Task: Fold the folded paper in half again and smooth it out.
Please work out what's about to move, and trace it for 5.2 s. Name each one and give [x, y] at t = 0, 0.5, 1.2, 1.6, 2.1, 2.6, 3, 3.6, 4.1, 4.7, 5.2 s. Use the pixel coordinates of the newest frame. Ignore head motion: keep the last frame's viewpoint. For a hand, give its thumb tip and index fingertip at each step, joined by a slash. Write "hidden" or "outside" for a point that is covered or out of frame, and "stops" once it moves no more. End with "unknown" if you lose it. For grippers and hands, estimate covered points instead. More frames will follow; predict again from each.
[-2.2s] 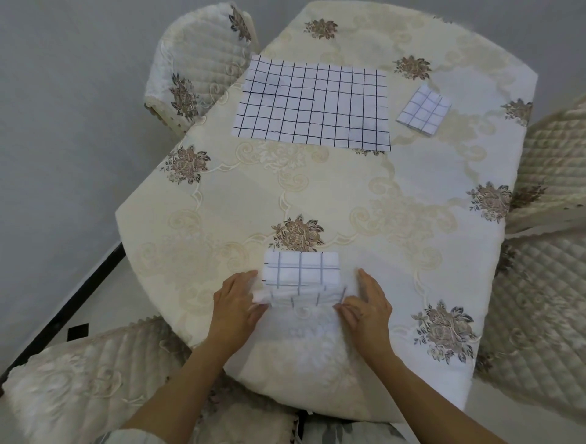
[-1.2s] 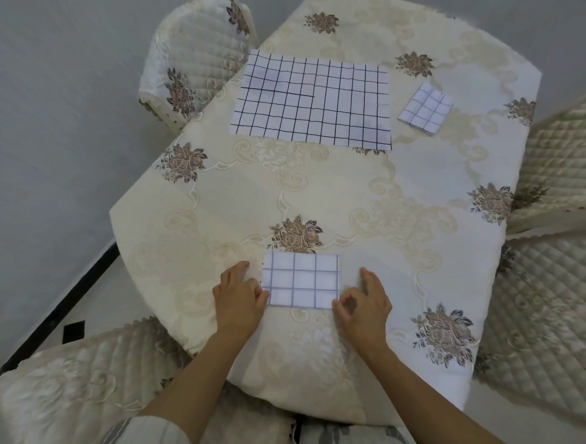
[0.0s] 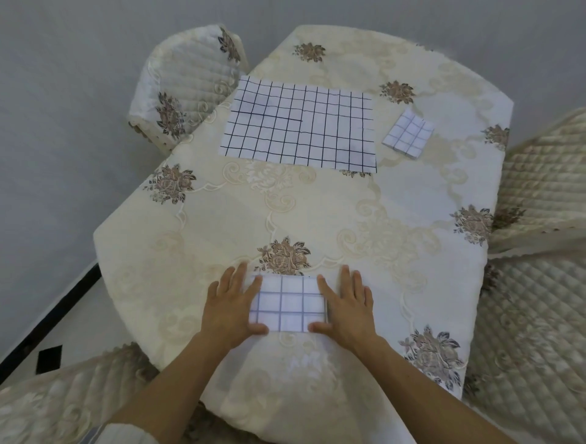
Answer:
white grid-patterned paper: [288, 304] [286, 303] [290, 303] [294, 304] [321, 349] [426, 392] outside outside outside outside outside
left hand: [270, 326]/[259, 273] [263, 324]/[253, 268] [259, 328]/[266, 314] [264, 313]/[261, 316] [280, 348]/[276, 354] [392, 407]/[390, 418] outside outside outside outside outside
right hand: [308, 323]/[323, 274] [318, 317]/[329, 273] [311, 320]/[320, 287] [316, 317]/[312, 312] [362, 346]/[373, 365] [497, 396]/[503, 411] outside outside outside outside outside

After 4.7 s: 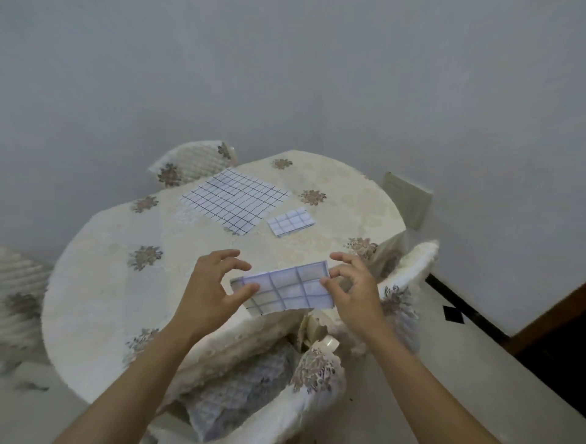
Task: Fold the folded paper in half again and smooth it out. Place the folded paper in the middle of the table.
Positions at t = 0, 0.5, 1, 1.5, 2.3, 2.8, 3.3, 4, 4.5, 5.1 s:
white grid-patterned paper: [285, 288] [261, 250] [242, 250] [246, 248] stops
left hand: [257, 285]/[250, 270] [213, 238]/[218, 240] [208, 237]/[204, 243] [209, 253]/[206, 256] [240, 221]/[230, 219] [326, 210]/[314, 207] [414, 179]/[401, 177] [397, 147]/[388, 147] [355, 140]/[348, 141] [306, 123]/[300, 126]
right hand: [321, 277]/[327, 285] [286, 235]/[289, 237] [256, 235]/[259, 234] [258, 228]/[262, 231] [288, 205]/[289, 193] [378, 197]/[377, 181] [465, 174]/[460, 160] [443, 131]/[437, 124] [383, 126]/[376, 123] [317, 110]/[310, 106]

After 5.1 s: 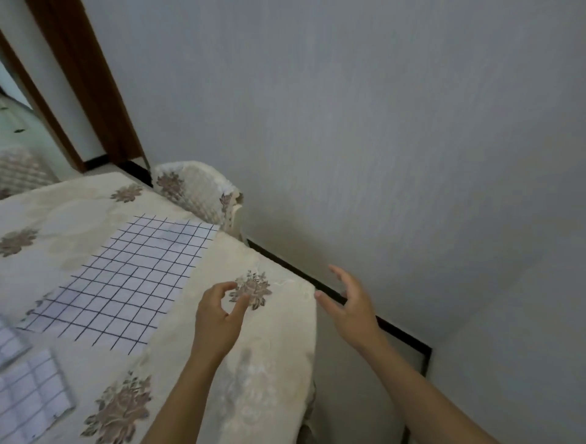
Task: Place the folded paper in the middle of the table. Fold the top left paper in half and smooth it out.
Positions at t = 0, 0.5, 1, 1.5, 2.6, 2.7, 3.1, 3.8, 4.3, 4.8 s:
white grid-patterned paper: [128, 282] [128, 282] [128, 282] [128, 282] [128, 282] [135, 275] [137, 284] [151, 283] [164, 278] [151, 296]
left hand: [246, 293]/[238, 284] [262, 219]/[254, 216] [256, 192]/[245, 193] [215, 207]/[200, 210] [205, 223]/[202, 221] [202, 220]/[199, 218] [195, 218]/[197, 219] [221, 236]/[220, 230] [215, 241]/[216, 237] [158, 288]/[162, 285]
right hand: [316, 291]/[326, 266] [314, 205]/[315, 192] [278, 168]/[272, 153] [223, 176]/[212, 167] [181, 196]/[165, 201] [184, 200]/[165, 205] [183, 217]/[170, 221] [177, 207]/[177, 202] [158, 203]/[157, 202] [113, 226]/[111, 226]

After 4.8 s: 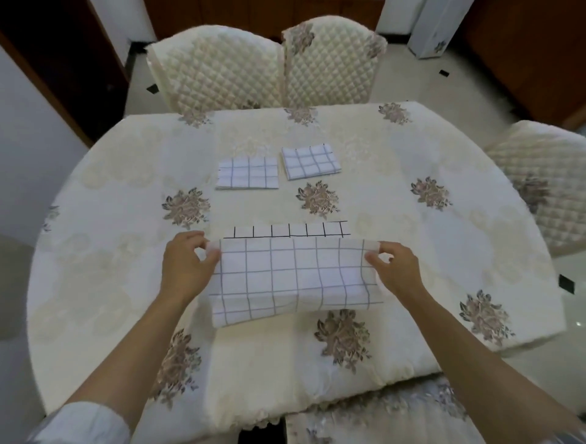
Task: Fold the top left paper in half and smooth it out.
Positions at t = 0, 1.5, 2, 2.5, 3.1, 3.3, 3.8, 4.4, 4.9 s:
white grid-patterned paper: [293, 273] [288, 272] [288, 270] [287, 269] [294, 268] [296, 269] [295, 266] [315, 272] [302, 282]
left hand: [217, 251]/[212, 254] [250, 293]/[242, 264] [263, 310]/[255, 283] [235, 309]/[223, 280] [221, 338]/[223, 305] [221, 319]/[224, 302] [219, 317]/[219, 304] [248, 326]/[255, 299] [221, 300]/[221, 298]
right hand: [367, 255]/[368, 253] [330, 286]/[335, 258] [321, 298]/[330, 268] [358, 303]/[369, 277] [290, 304]/[305, 287] [285, 306]/[304, 292] [270, 315]/[302, 289] [298, 315]/[296, 316] [302, 341]/[301, 331]

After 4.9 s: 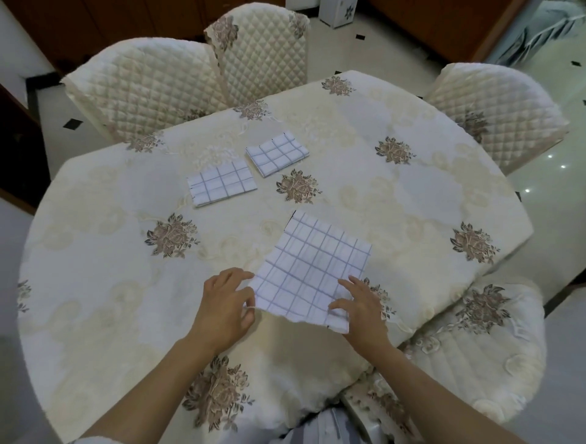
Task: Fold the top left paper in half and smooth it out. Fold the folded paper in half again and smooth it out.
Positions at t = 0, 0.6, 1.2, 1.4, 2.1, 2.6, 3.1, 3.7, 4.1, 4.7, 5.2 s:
white grid-patterned paper: [309, 270] [290, 290] [296, 264] stops
left hand: [248, 313]/[248, 312] [236, 345]/[237, 342] [256, 251]/[245, 232] [249, 271]/[242, 254] [259, 295]/[258, 276] [297, 294]/[290, 259] [254, 288]/[247, 259] [271, 289]/[269, 260] [255, 287]/[249, 261] [325, 305]/[326, 279] [315, 298]/[314, 299]
right hand: [333, 323]/[330, 313] [326, 322]/[326, 311] [332, 302]/[335, 311] [332, 299]/[334, 309] [332, 301]/[338, 306] [299, 294]/[312, 263] [323, 298]/[341, 258] [318, 287]/[337, 250] [341, 278]/[345, 251] [332, 314]/[340, 268] [336, 298]/[336, 272]

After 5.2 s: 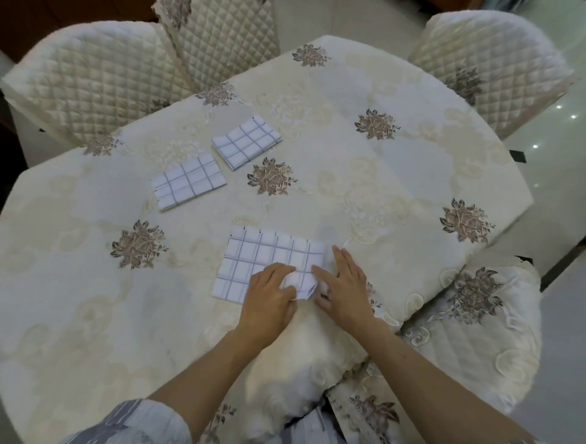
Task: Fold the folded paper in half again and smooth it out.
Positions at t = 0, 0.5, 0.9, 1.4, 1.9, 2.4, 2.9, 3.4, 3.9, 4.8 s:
white grid-patterned paper: [269, 265] [252, 308] [247, 311] [250, 305] [246, 290] [245, 288] [245, 286] [245, 286] [234, 288] [245, 286]
left hand: [290, 301]/[288, 302] [232, 351]/[231, 341] [215, 345]/[215, 331] [209, 337]/[215, 333] [212, 329]/[214, 331] [213, 317]/[211, 326] [208, 309]/[208, 320] [212, 316]/[213, 291] [233, 311]/[212, 270] [216, 315]/[197, 270]
right hand: [316, 296]/[314, 268] [304, 326]/[300, 323] [295, 334]/[291, 334] [305, 324]/[287, 304] [293, 308]/[289, 303] [286, 294]/[288, 297] [285, 288]/[290, 295] [279, 293]/[275, 266] [233, 307]/[238, 262] [277, 295]/[276, 250]

